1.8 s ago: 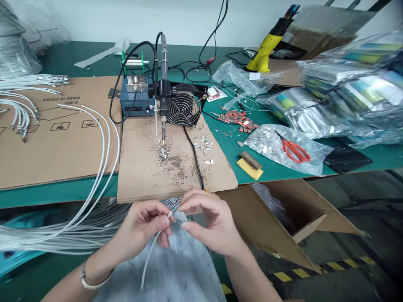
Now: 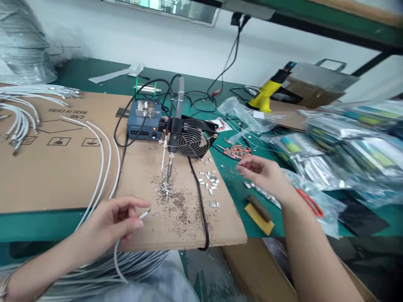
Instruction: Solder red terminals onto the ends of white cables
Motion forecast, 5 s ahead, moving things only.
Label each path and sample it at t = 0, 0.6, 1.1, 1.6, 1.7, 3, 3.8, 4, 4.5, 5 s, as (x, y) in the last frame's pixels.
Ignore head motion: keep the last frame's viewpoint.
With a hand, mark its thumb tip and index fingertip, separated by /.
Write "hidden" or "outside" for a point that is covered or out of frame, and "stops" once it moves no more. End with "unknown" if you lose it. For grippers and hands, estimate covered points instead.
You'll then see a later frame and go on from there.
white cable: (117, 249) (124, 229) (127, 220) (131, 218) (131, 218) (125, 218) (125, 217) (125, 219) (125, 220) (123, 222)
left hand: (144, 221)/(147, 210) (160, 187)/(162, 187) (162, 186)/(162, 189) (163, 183)/(164, 187) (163, 183)/(166, 187) (165, 184)/(161, 190) stops

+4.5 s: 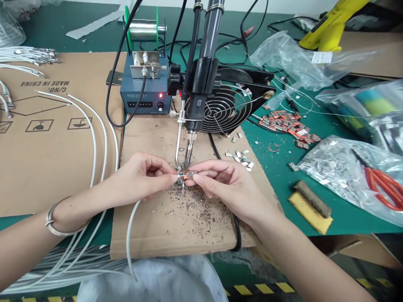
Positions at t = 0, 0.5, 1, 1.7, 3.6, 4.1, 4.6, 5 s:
white cable: (94, 164) (94, 164) (94, 164) (94, 164) (93, 184) (39, 281) outside outside
left hand: (179, 178)/(175, 184) (177, 178)/(177, 183) (178, 179)/(176, 183) (176, 180)/(176, 184) (82, 218)/(75, 221) unknown

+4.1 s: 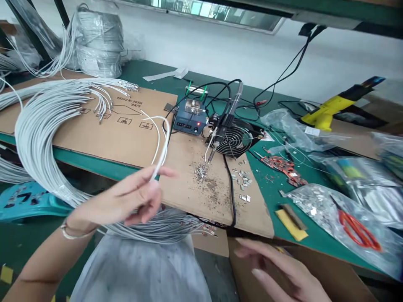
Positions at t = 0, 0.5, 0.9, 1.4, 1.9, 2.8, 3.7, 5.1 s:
white cable: (157, 168) (171, 205) (182, 234) (182, 263) (198, 259) (199, 254) (196, 255) (206, 243)

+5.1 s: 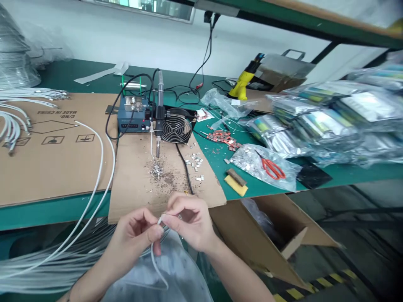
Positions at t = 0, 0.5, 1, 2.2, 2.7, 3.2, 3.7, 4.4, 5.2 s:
white cable: (154, 260) (138, 231) (127, 211) (133, 193) (134, 192) (134, 196) (134, 196) (135, 193) (136, 192)
red terminal with metal plug: hidden (234, 139) (218, 137) (162, 163) (162, 162) (162, 164) (162, 164) (162, 163) (163, 161)
right hand: (168, 217)/(176, 221) (231, 139)/(234, 141) (215, 139)/(217, 141) (161, 163)/(161, 163) (163, 163)/(162, 162) (159, 170)/(160, 164) (159, 170)/(161, 165) (162, 163)/(161, 163) (163, 162)/(162, 161)

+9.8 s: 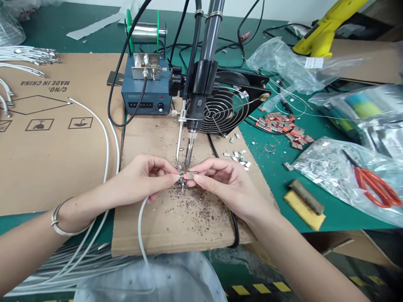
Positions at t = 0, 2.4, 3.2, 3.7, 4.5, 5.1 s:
white cable: (118, 159) outside outside outside outside outside
left hand: (180, 179)/(176, 183) outside/(153, 297) outside outside outside outside
right hand: (192, 179)/(190, 174) outside outside outside outside outside

